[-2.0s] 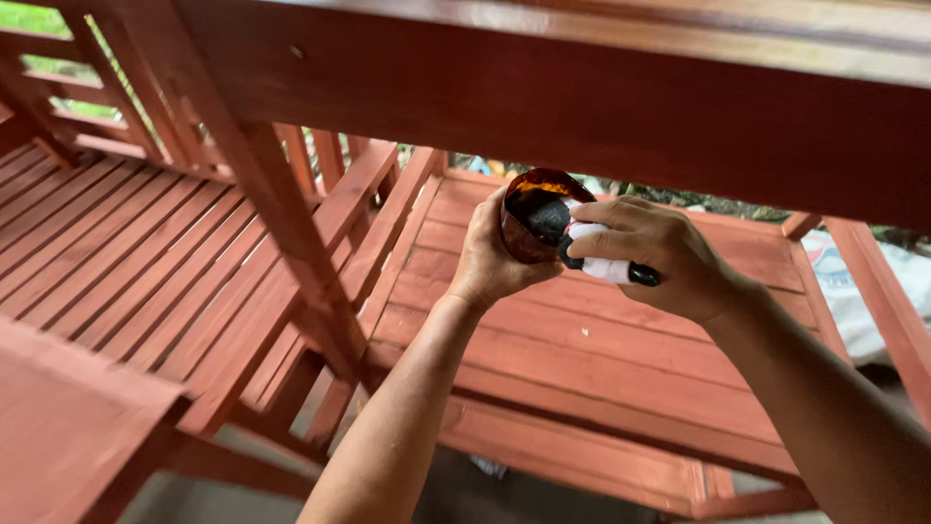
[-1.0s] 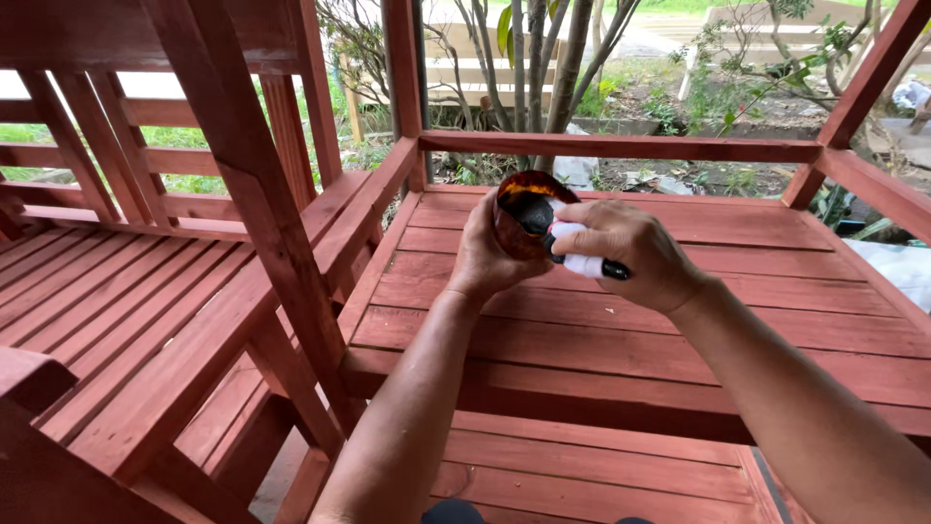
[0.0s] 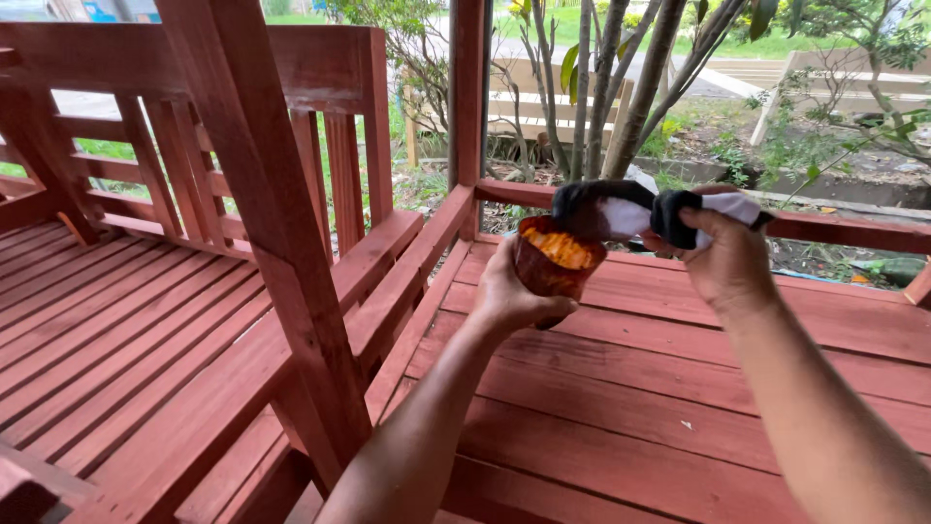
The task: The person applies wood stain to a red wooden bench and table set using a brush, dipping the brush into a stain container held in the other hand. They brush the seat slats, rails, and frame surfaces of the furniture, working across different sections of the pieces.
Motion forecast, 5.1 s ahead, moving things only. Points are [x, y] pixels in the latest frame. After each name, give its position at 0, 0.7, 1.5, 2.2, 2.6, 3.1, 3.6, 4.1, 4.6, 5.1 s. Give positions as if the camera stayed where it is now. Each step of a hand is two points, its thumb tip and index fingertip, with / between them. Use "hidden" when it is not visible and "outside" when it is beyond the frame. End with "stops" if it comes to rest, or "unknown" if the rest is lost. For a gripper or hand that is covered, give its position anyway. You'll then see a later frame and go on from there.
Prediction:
amber-stained plastic container: [556, 266] [496, 255] [513, 257] [602, 257] [591, 248] [574, 243] [519, 249] [496, 244] stops
brush wrapped in black and white cloth: [659, 214] [521, 216] [666, 232] [928, 279] outside outside [741, 252] [586, 231] [565, 169] [566, 169]
left hand: [575, 303]/[534, 235] [526, 278]/[468, 240] [543, 289]/[491, 241] [628, 290]/[586, 242] [618, 281]/[571, 232] [599, 278]/[551, 229] [545, 281]/[499, 236] [532, 267]/[470, 221] stops
right hand: [689, 216]/[693, 195] [527, 220]/[535, 209] [671, 234]/[681, 228] outside outside outside [728, 255]/[742, 250] [576, 236]/[585, 229] [571, 162]/[576, 157] [568, 155]/[572, 152]

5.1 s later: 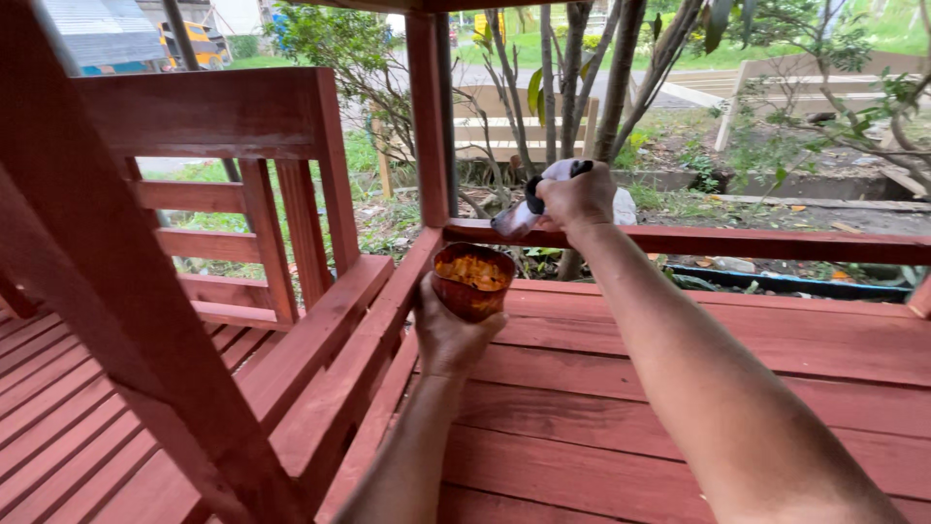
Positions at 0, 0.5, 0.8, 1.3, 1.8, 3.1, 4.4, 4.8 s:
brush wrapped in black and white cloth: [538, 196] [722, 207] [859, 214] [736, 224] [790, 221] [919, 198] [503, 192] [500, 134]
left hand: [509, 313]/[440, 264] [510, 309]/[437, 259] [508, 310]/[438, 260] [510, 310]/[438, 260] [503, 312]/[433, 263] [509, 313]/[441, 268] [509, 330]/[447, 287] [510, 331]/[446, 282]
right hand: [539, 183]/[543, 179] [732, 192]/[741, 188] [876, 198]/[887, 199] [720, 219]/[727, 208] [792, 223]/[800, 219] [928, 179]/outside [508, 187]/[516, 189] [508, 126]/[519, 132]

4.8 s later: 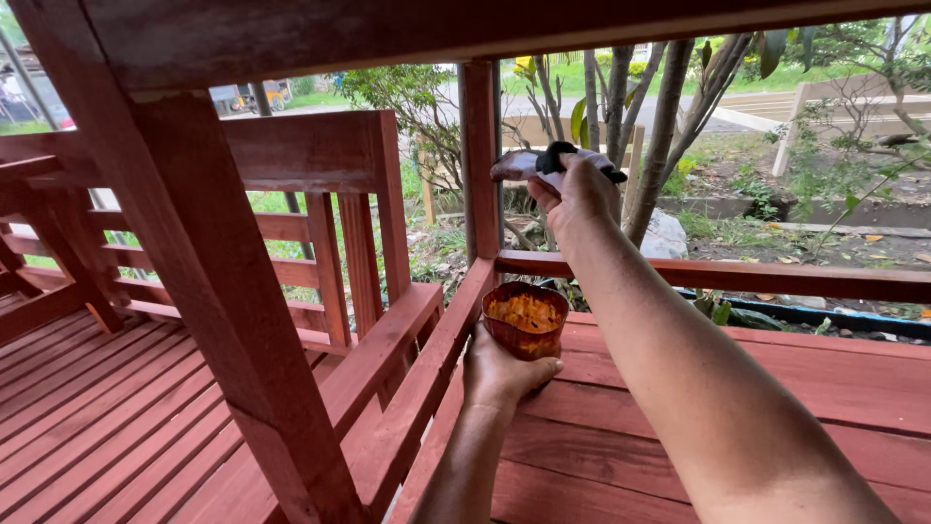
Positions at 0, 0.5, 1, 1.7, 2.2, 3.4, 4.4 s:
brush wrapped in black and white cloth: [554, 163] [575, 116] [565, 146] [559, 227] [571, 92] [536, 227] [498, 108]
left hand: [563, 361]/[496, 309] [571, 354]/[498, 300] stops
right hand: [563, 155]/[573, 161] [586, 91]/[577, 102] [582, 137]/[567, 138] [570, 217]/[566, 219] [580, 78]/[575, 86] [535, 235]/[537, 222] [504, 130]/[499, 125]

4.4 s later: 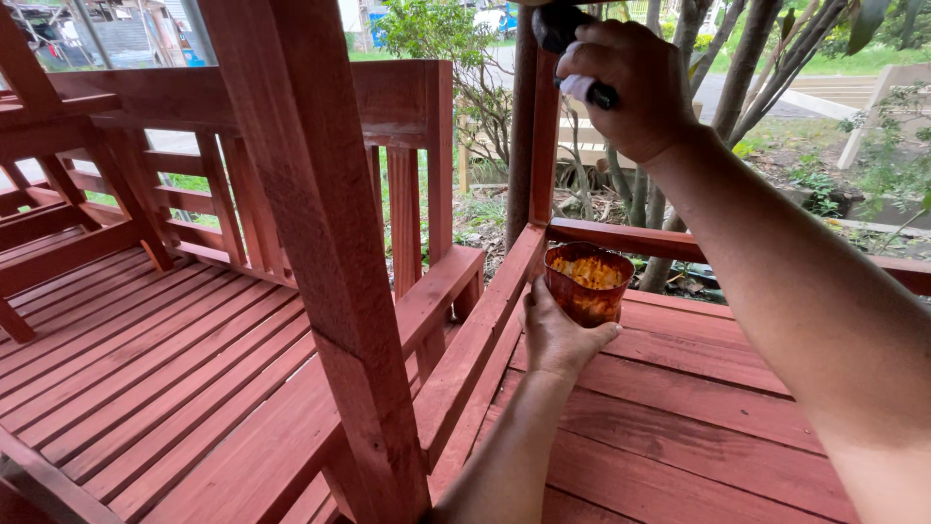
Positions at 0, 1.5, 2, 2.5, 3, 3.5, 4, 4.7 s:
amber-stained plastic container: [588, 287] [601, 293] [616, 314] [617, 335] [626, 346] [614, 327] [619, 317] [587, 359]
brush wrapped in black and white cloth: [573, 55] [557, 215] [554, 254] [540, 305] [545, 297] [522, 280] [545, 246] [538, 257]
left hand: [624, 322]/[545, 266] [644, 333]/[546, 270] [666, 352]/[569, 284] [674, 352]/[568, 276] [681, 350]/[607, 283] [662, 366]/[574, 289] [658, 364]/[567, 295] [622, 418]/[538, 333]
right hand: [576, 81]/[571, 75] [555, 210]/[550, 201] [555, 258]/[554, 245] [534, 311]/[537, 291] [559, 277]/[554, 259] [521, 273]/[510, 273] [543, 234]/[544, 225] [544, 249]/[537, 236]

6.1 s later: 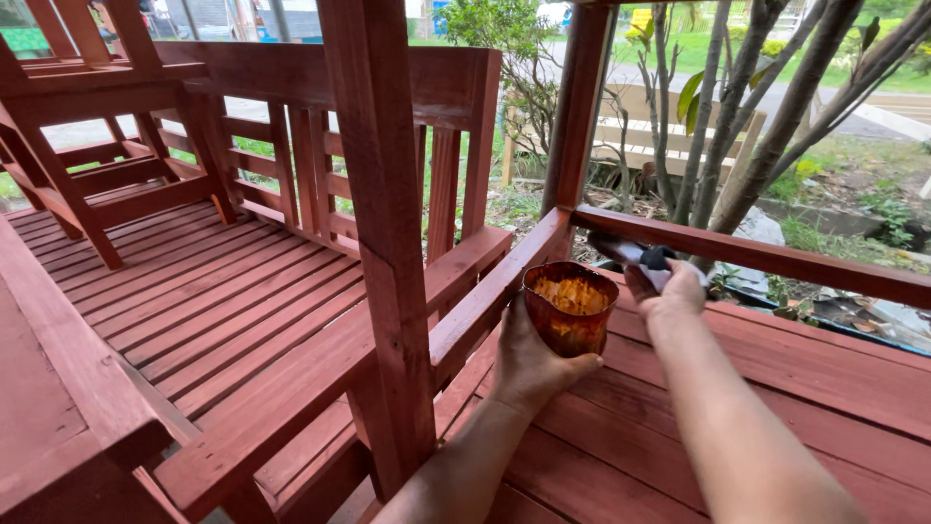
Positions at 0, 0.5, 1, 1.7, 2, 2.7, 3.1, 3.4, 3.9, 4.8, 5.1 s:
brush wrapped in black and white cloth: [649, 262] [609, 264] [617, 258] [614, 251] [609, 259] [585, 267] [587, 269] [589, 270] [566, 261] [588, 272] [573, 258]
right hand: [666, 253]/[664, 250] [611, 251]/[622, 266] [620, 244]/[610, 243] [621, 240]/[625, 246] [620, 243]/[627, 247] [604, 287]/[582, 277] [583, 286]/[575, 272] [582, 272]/[577, 263] [580, 281]/[568, 269] [584, 281]/[577, 266] [572, 270]/[568, 256]

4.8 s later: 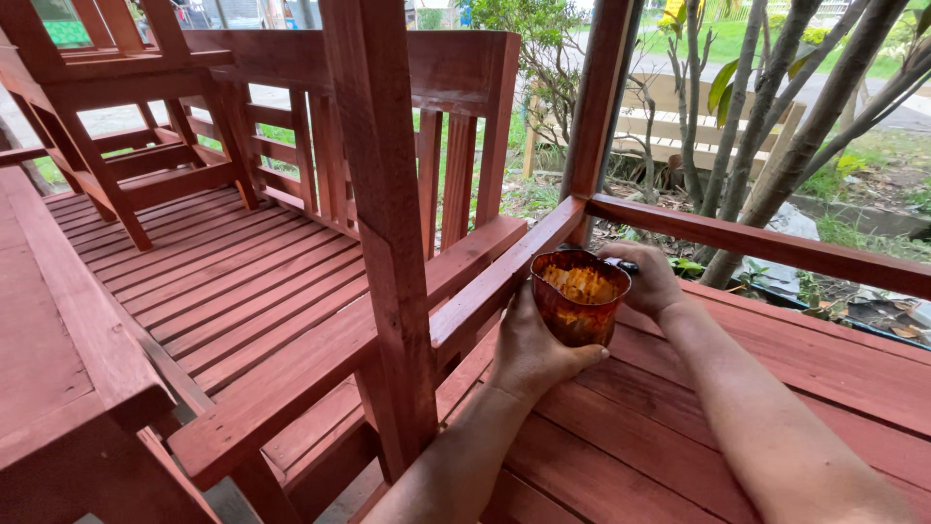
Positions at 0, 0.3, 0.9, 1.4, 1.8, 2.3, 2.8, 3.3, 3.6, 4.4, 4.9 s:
amber-stained plastic container: [579, 298] [579, 301] [590, 301] [609, 314] [598, 308] [706, 305] [726, 316] outside outside outside outside
brush wrapped in black and white cloth: [607, 263] [591, 248] [652, 221] [690, 281] [646, 313] [864, 243] outside outside outside outside outside
left hand: [607, 351]/[546, 274] [605, 354]/[543, 276] [609, 357]/[553, 274] [617, 367]/[575, 267] [623, 365]/[577, 266] [717, 357]/[705, 269] [749, 374]/[718, 282] outside/[917, 301] outside outside outside
right hand: [602, 272]/[595, 257] [589, 260]/[585, 247] [651, 228]/[654, 210] [699, 302]/[680, 276] [648, 329]/[634, 317] [880, 251]/[905, 219] outside outside outside outside outside

